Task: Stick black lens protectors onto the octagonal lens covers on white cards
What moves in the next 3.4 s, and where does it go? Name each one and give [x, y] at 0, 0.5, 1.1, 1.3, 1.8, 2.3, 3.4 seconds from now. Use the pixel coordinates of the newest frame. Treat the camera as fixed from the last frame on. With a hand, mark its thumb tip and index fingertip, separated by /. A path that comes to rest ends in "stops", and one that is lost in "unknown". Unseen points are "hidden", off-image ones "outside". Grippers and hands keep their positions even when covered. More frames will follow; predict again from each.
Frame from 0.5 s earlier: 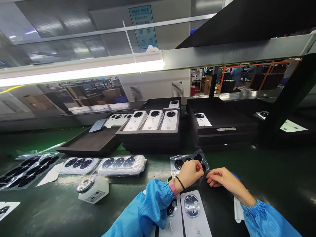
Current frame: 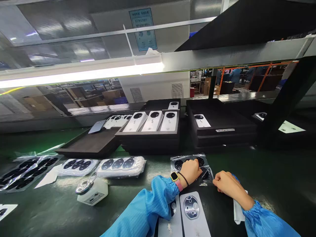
clear sheet of six black lens protectors: [190, 164] [190, 164] [193, 169] [193, 169] [195, 169] [196, 170] [190, 169]
left hand: [200, 168]/[197, 166] [201, 168]/[197, 168] [192, 166]/[189, 163] [187, 163]/[184, 160] [192, 159]/[189, 160] [195, 164]/[193, 162] [164, 171]/[173, 162]
right hand: [216, 182]/[217, 189] [211, 176]/[206, 171] [208, 182]/[204, 169] [208, 182]/[204, 169] [204, 173]/[200, 163] [202, 176]/[200, 159] [200, 179]/[198, 160]

